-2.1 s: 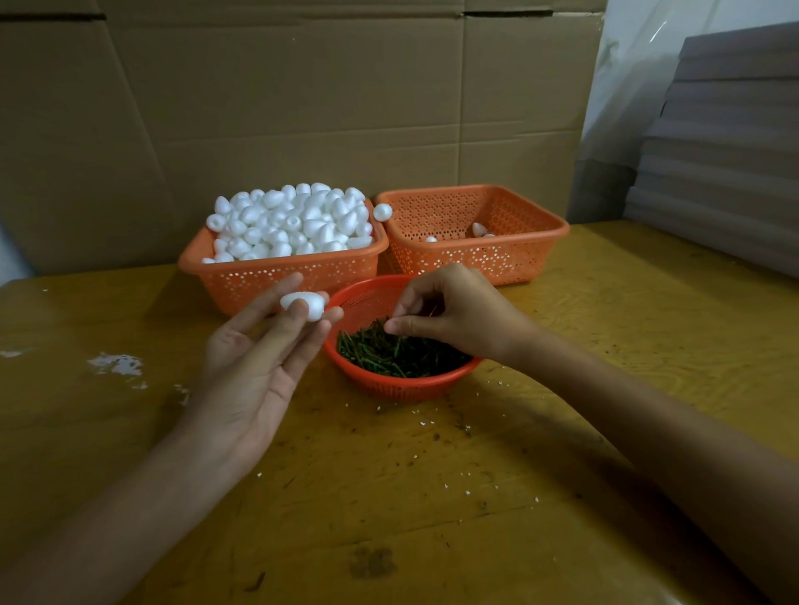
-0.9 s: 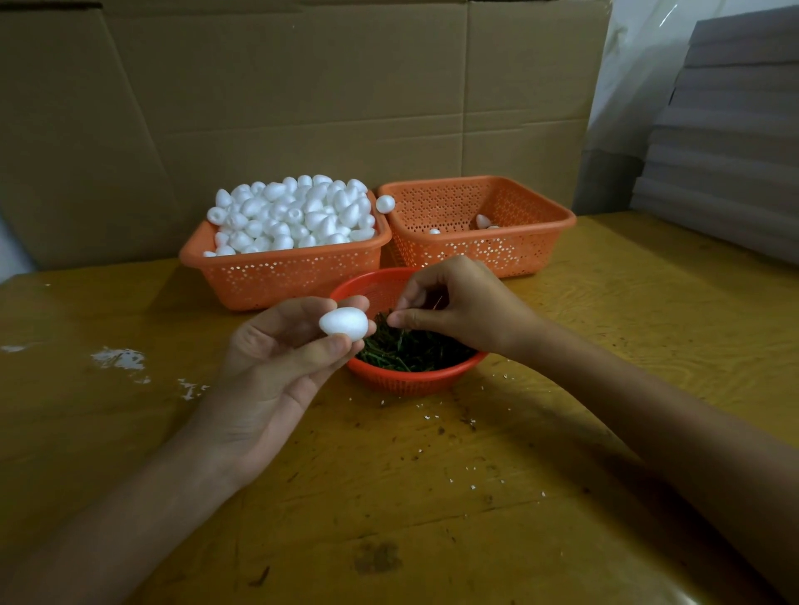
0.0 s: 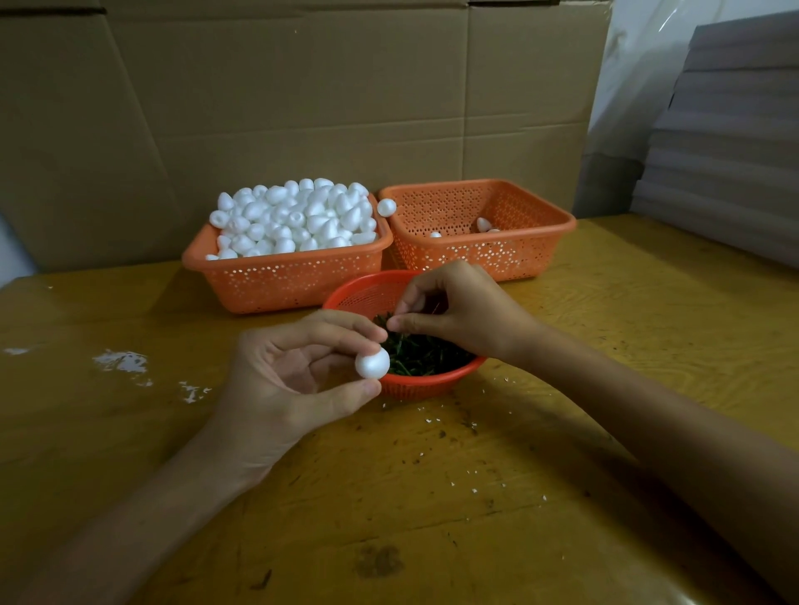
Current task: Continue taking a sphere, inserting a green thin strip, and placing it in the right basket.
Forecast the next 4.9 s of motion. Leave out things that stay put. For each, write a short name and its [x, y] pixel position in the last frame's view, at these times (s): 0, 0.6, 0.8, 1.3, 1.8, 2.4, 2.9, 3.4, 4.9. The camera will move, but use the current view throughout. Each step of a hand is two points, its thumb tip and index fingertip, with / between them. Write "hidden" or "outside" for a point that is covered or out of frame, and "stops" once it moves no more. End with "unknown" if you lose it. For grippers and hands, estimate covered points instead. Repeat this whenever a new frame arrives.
white foam egg: [372, 363] [375, 363] [377, 366] [369, 351] [352, 332] [345, 333] [320, 306] [331, 314] [351, 326]
thin green stem: hidden hidden hidden hidden [390, 311] [384, 315] [374, 293] [356, 308] hidden
left hand: [384, 393]/[379, 354] [388, 389]/[366, 337] [384, 386]/[376, 347] [384, 372]/[370, 336] [356, 345]/[349, 309] [351, 345]/[340, 314] [317, 320]/[320, 284] [326, 333]/[327, 300] [346, 337]/[324, 276]
right hand: [390, 327]/[401, 323] [391, 322]/[400, 320] [390, 323]/[400, 320] [391, 323]/[400, 321] [392, 307]/[399, 314] [391, 316]/[397, 311] [398, 289]/[400, 267] [378, 306]/[383, 285] [356, 339]/[375, 291]

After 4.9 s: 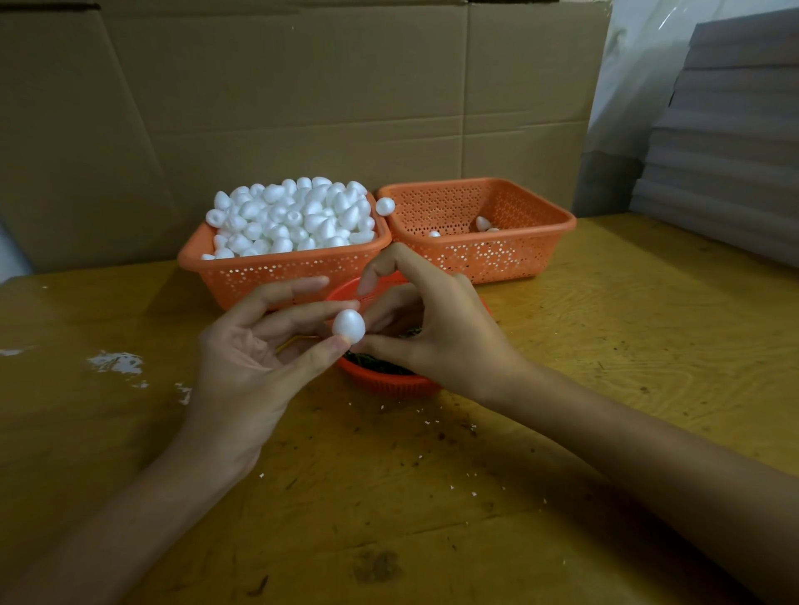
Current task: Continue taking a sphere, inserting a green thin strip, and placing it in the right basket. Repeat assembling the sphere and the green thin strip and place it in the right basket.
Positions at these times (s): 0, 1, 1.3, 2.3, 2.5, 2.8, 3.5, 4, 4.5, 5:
white foam egg: [348, 327] [339, 316] [339, 317] [510, 216] [511, 216] hidden hidden hidden hidden hidden
thin green stem: hidden [349, 336] [347, 338] [522, 221] [525, 220] hidden hidden hidden hidden hidden
left hand: [343, 338]/[321, 276] [338, 331]/[301, 264] [336, 328]/[323, 280] [326, 334]/[329, 289] [326, 335]/[329, 292] [328, 337]/[331, 293] [349, 317]/[339, 272] [262, 260]/[268, 261] [245, 263]/[261, 249] [265, 255]/[270, 239]
right hand: [354, 341]/[372, 291] [355, 337]/[381, 283] [355, 341]/[388, 294] [517, 216]/[524, 219] [521, 216]/[527, 218] [510, 220]/[531, 193] [380, 352]/[366, 337] stops

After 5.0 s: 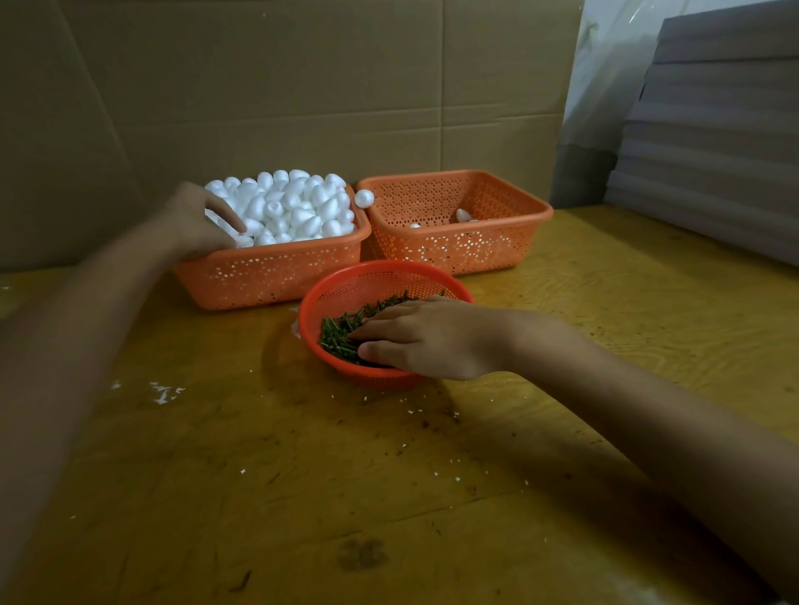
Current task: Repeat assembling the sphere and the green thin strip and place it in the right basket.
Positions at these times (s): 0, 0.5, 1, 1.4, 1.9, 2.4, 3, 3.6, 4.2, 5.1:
white foam egg: [243, 241] [224, 198] [282, 268] [293, 292] [312, 317] [333, 342] [352, 351] [352, 343] [340, 328] [320, 303]
left hand: [242, 249]/[246, 233] [227, 203]/[216, 188] [284, 282]/[292, 258] [294, 305]/[304, 277] [316, 343]/[313, 311] [334, 367]/[347, 339] [365, 379]/[364, 338] [365, 375]/[360, 328] [351, 344]/[347, 288] [310, 313]/[323, 276]

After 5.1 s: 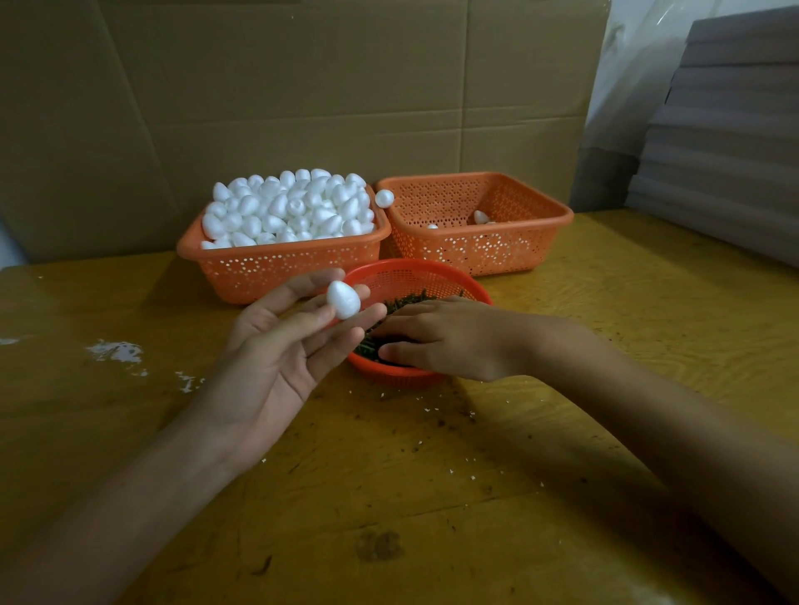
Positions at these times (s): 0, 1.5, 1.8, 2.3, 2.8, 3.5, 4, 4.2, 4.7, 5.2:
white foam egg: [343, 299] [310, 293] [316, 302] [316, 303] [315, 300] [322, 294] [335, 309] [336, 310] stops
thin green stem: hidden [368, 305] [378, 308] [382, 305] [382, 298] [350, 298] [360, 310] [361, 313] [362, 323] [349, 334]
left hand: [334, 309]/[347, 273] [306, 299]/[312, 273] [313, 302]/[320, 281] [316, 304]/[322, 283] [307, 299]/[315, 279] [311, 298]/[315, 276] [336, 312]/[335, 289] [335, 318]/[333, 290] [334, 321]/[336, 298] [345, 319]/[328, 280]
right hand: [380, 347]/[366, 333] [379, 313]/[385, 312] [395, 319]/[399, 311] [393, 315]/[385, 304] [381, 308]/[387, 303] [371, 308]/[384, 287] [370, 318]/[389, 294] [370, 320]/[391, 290] [371, 327]/[390, 284] [354, 337]/[387, 290]

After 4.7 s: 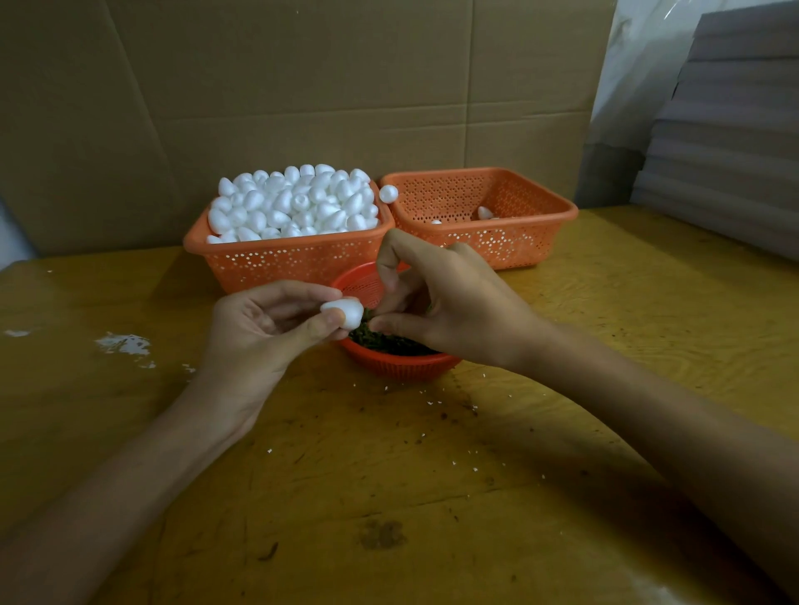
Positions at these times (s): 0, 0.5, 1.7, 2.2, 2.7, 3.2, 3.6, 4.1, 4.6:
white foam egg: [343, 313] [345, 307] [361, 321] [364, 326] [361, 324] [363, 323] [349, 309] [342, 301] [340, 292]
thin green stem: [367, 317] [354, 327] hidden hidden hidden hidden hidden hidden [352, 312]
left hand: [339, 315]/[341, 292] [350, 312]/[334, 274] [364, 330]/[345, 261] [375, 336]/[350, 268] [374, 337]/[349, 271] [375, 340]/[351, 277] [361, 324]/[334, 269] [346, 316]/[323, 272] [343, 315]/[326, 271]
right hand: [376, 321]/[394, 278] [359, 331]/[391, 284] [359, 330]/[374, 272] [360, 331]/[362, 267] [365, 337]/[363, 269] [359, 333]/[365, 270] [351, 344]/[362, 273] [353, 335]/[372, 276] [361, 318]/[389, 280]

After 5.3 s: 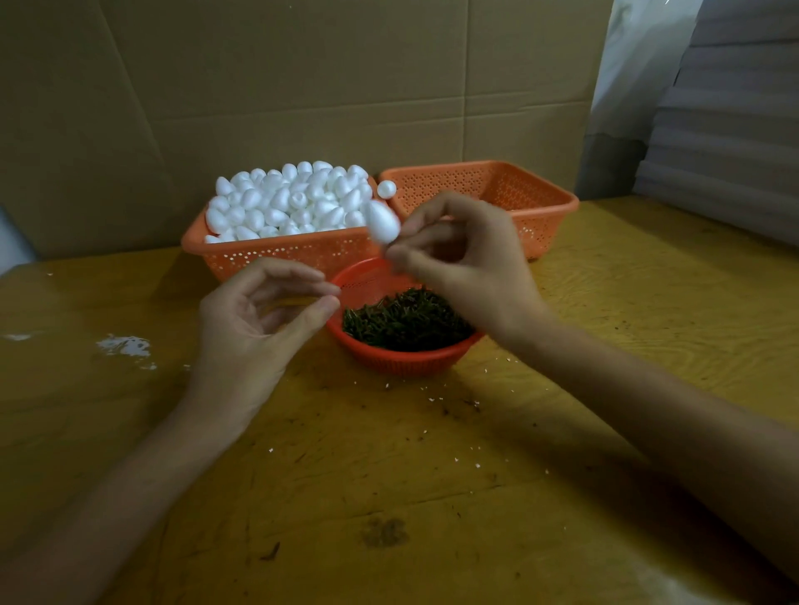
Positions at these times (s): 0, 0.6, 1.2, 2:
white foam egg: [382, 222] [501, 199] [504, 198] hidden
thin green stem: [388, 246] [516, 204] [517, 204] hidden
left hand: [334, 307]/[323, 280] [338, 312]/[344, 314] [341, 317]/[349, 318] [344, 317]/[350, 310]
right hand: [396, 260]/[410, 243] [520, 204]/[520, 201] [521, 202]/[522, 198] [521, 197]/[534, 180]

